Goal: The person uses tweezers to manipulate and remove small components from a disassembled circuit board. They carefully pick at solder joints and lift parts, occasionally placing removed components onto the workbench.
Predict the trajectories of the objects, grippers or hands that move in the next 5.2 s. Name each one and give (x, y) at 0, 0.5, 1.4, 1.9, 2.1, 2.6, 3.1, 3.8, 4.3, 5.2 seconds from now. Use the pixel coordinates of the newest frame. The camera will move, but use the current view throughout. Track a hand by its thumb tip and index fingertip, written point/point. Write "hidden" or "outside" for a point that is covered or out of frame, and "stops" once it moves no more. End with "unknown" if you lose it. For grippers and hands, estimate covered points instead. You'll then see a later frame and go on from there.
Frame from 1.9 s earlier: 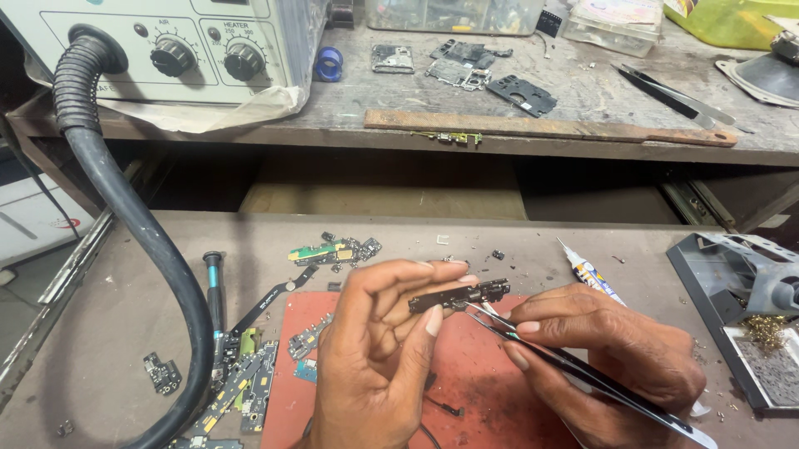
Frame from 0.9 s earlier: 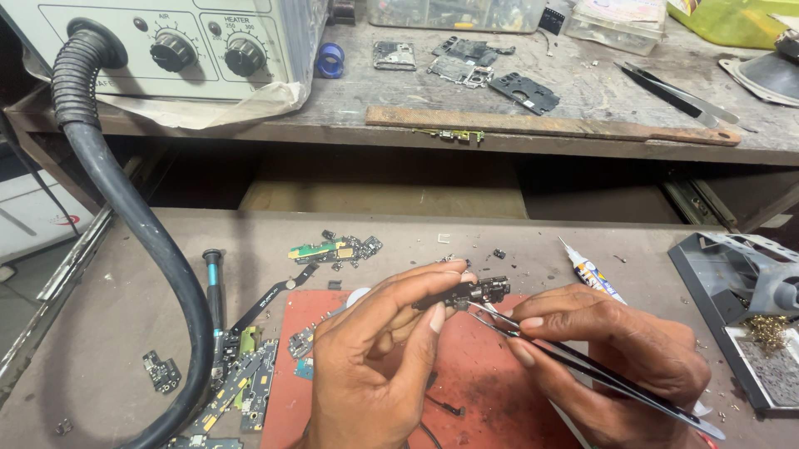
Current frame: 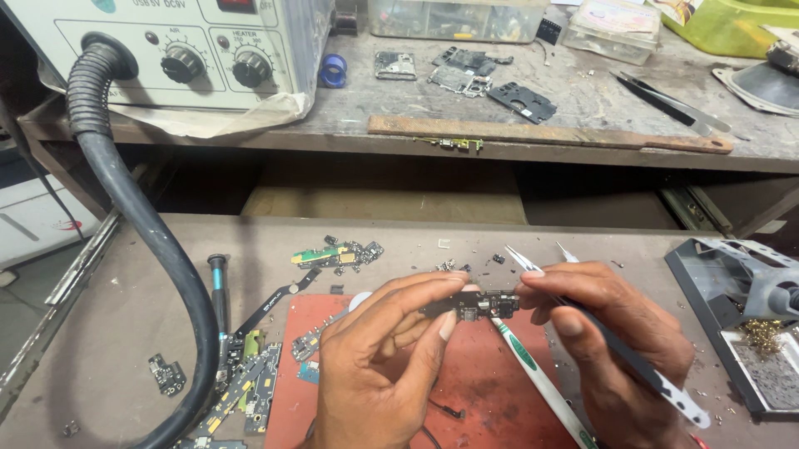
black metal tweezers: (608, 334) (572, 341) (557, 322) (567, 324) (570, 320) (561, 324) (556, 325) (558, 324) (560, 326) (552, 328)
long narrow dark circuit board: (469, 303) (462, 296) (467, 288) (469, 284) (471, 285) (468, 286) (466, 288) (462, 288) (466, 289) (453, 322)
left hand: (445, 322)/(459, 280) (451, 311)/(457, 271) (440, 300)/(452, 269) (442, 304)/(443, 262) (451, 309)/(448, 258) (455, 315)/(456, 266) (457, 317)/(465, 286) (456, 317)/(448, 246) (453, 311)/(422, 224) (451, 341)/(460, 261)
right hand: (557, 308)/(536, 278) (514, 311)/(518, 280) (505, 312)/(509, 266) (509, 309)/(510, 266) (508, 308)/(514, 264) (506, 312)/(507, 267) (504, 310)/(503, 269) (503, 311)/(501, 273) (507, 310)/(507, 272) (503, 314)/(497, 271)

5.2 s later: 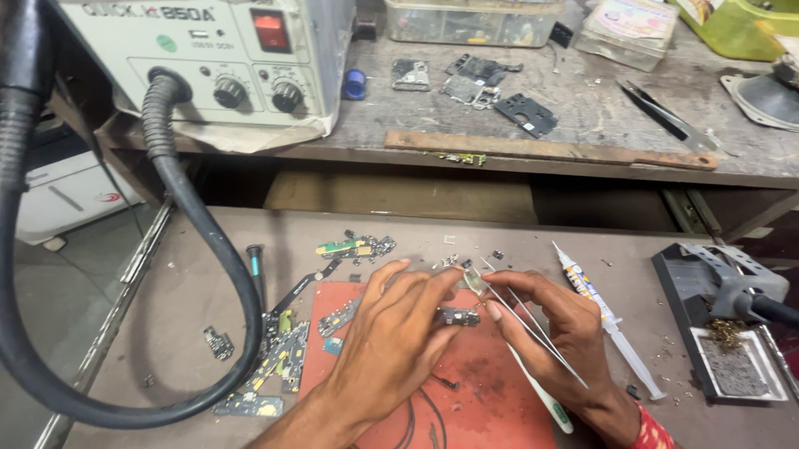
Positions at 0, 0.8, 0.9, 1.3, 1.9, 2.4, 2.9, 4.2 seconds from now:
black metal tweezers: (531, 324) (524, 342) (524, 342) (519, 345) (499, 345) (497, 342) (495, 360) (406, 319)
long narrow dark circuit board: (452, 317) (440, 316) (441, 316) (439, 319) (438, 319) (437, 319) (425, 315) (425, 315)
white solder wire spool: hidden (350, 306) (348, 305) (361, 310) (372, 305) (381, 300) stops
left hand: (449, 332)/(458, 272) (330, 325)/(350, 294) (339, 329)/(347, 289) (330, 345)/(350, 273) (395, 338)/(430, 271) (357, 338)/(382, 267) (312, 344)/(324, 289) (318, 332)/(317, 304)
right hand: (493, 311)/(490, 277) (485, 326)/(478, 304) (484, 326)/(479, 305) (479, 330)/(474, 311) (474, 350)/(459, 302) (474, 342)/(460, 307) (458, 356)/(457, 329) (383, 328)/(383, 307)

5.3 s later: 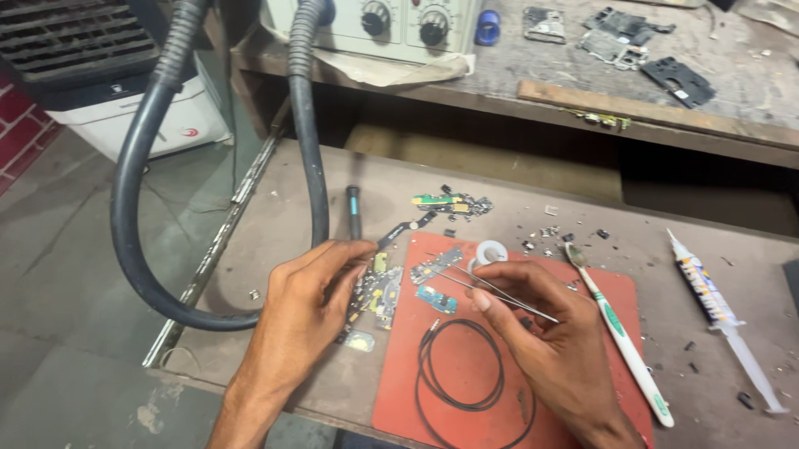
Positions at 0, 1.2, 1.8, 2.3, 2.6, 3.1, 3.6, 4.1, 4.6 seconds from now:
black metal tweezers: (497, 291) (480, 299) (482, 299) (503, 304) (530, 305) (536, 321) (543, 321) (549, 325) (560, 308)
small black notched circuit board: hidden (322, 265) (325, 267) (385, 277) (424, 276) (428, 268) (434, 274) (440, 289) (452, 273)
black hot air station hose: (320, 241) (295, 211) (299, 210) (347, 225) (351, 242) stops
left hand: (363, 269)/(368, 246) (326, 289)/(312, 188) (333, 288)/(317, 189) (388, 308)/(386, 215) (401, 285)/(424, 246) (402, 261)/(430, 242) (416, 267)/(431, 256) (426, 266)/(435, 253) (435, 285)/(441, 240)
right hand: (482, 304)/(482, 281) (478, 315)/(466, 290) (479, 317)/(465, 290) (489, 311)/(485, 287) (524, 309)/(524, 286) (529, 324)/(538, 299) (531, 325)/(540, 302) (534, 316)/(537, 306) (556, 306)/(553, 301)

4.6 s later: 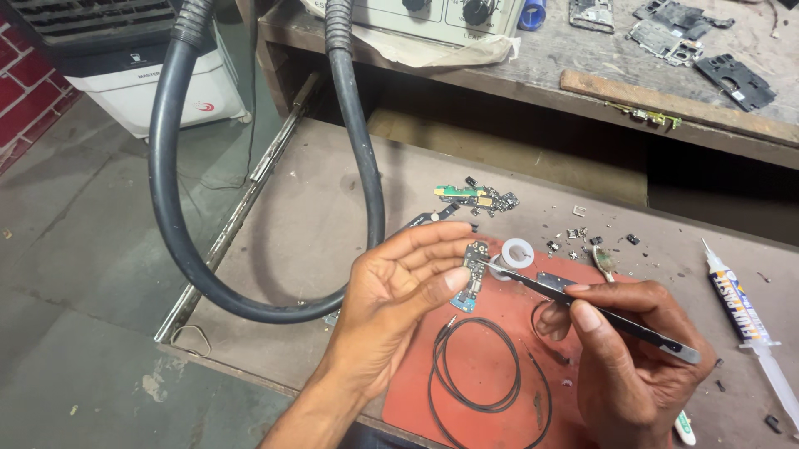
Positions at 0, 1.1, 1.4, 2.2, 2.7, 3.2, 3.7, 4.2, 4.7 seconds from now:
black metal tweezers: (587, 309) (585, 339) (587, 347) (591, 358) (593, 364) (586, 367) stops
small black notched circuit board: (474, 267) (470, 280) (472, 282) (467, 301) (467, 307) (455, 306) (450, 310) stops
left hand: (460, 279)/(467, 232) (457, 284)/(459, 276) (457, 284)/(457, 286) (451, 287)/(450, 301) (450, 291)/(452, 307) (429, 299)/(441, 308) (427, 294)/(428, 315) (439, 269)/(432, 287) (436, 271)/(430, 286)
right hand: (582, 307)/(580, 302) (567, 340)/(577, 328) (565, 346)/(572, 333) (569, 349)/(573, 342) (573, 358)/(579, 343) (567, 372)/(569, 350) (560, 374)/(566, 354) (561, 373)/(566, 355) (562, 366)/(567, 349)

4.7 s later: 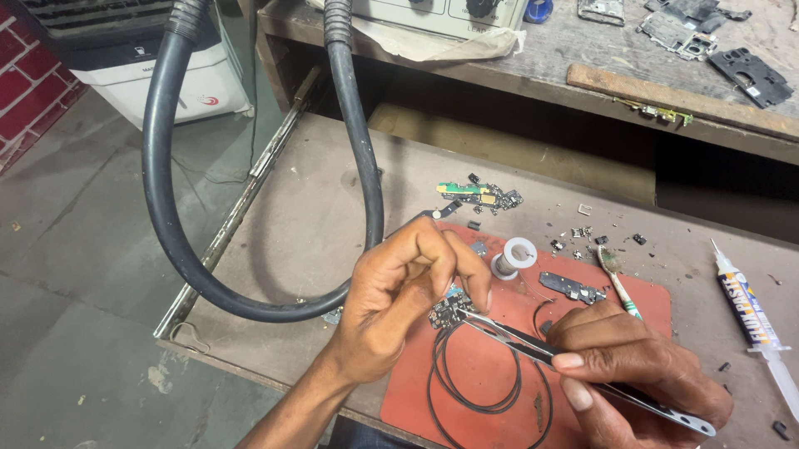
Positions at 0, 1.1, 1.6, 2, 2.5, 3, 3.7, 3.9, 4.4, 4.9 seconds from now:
black metal tweezers: (587, 372) (581, 363) (588, 333) (599, 319) (583, 313) (557, 308) (558, 308) (559, 309) (557, 311) (548, 313)
small black notched circuit board: (451, 311) (448, 301) (464, 266) (482, 257) (472, 254) (458, 269) (461, 268) (460, 268) (455, 270) (444, 274)
long circuit board with gold pad: hidden hidden hidden hidden hidden (411, 290) (413, 286) (417, 280) (426, 265) (431, 267)
black hot air station hose: (376, 228) (376, 228) (376, 228) (376, 228) (376, 228) (347, 216) (353, 218) (353, 217) (372, 225) (376, 225)
left hand: (440, 273)/(434, 288) (438, 267)/(434, 279) (438, 264)/(458, 256) (470, 282)/(482, 224) (420, 244)/(451, 219) (394, 286)/(416, 214) (399, 330)/(423, 216) (411, 326)/(419, 211) (427, 313)/(425, 194) (437, 319)/(430, 198)
right hand: (569, 373)/(574, 355) (568, 368)/(572, 349) (588, 331)/(592, 313) (600, 319)/(598, 300) (577, 307)/(570, 298) (543, 306)/(536, 291) (543, 305)/(539, 291) (544, 305)/(539, 291) (544, 309)/(538, 293) (534, 312)/(528, 295)

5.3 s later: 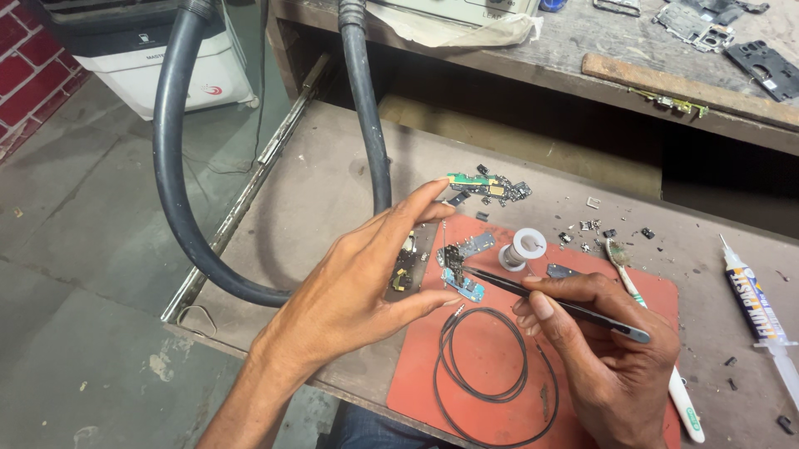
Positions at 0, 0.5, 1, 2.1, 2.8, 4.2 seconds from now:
black metal tweezers: (557, 303) (587, 305) (588, 303) stops
small black notched circuit board: (453, 262) (478, 249) (482, 246) stops
long circuit board with gold pad: (443, 251) (460, 249) (459, 253) (454, 253) (451, 253) hidden
left hand: (455, 309)/(441, 174) (461, 299)/(441, 187) (452, 292)/(449, 184) (434, 281)/(449, 191) (430, 273)/(441, 190) (419, 251)/(424, 189)
right hand: (543, 302)/(536, 285) (579, 296)/(573, 282) stops

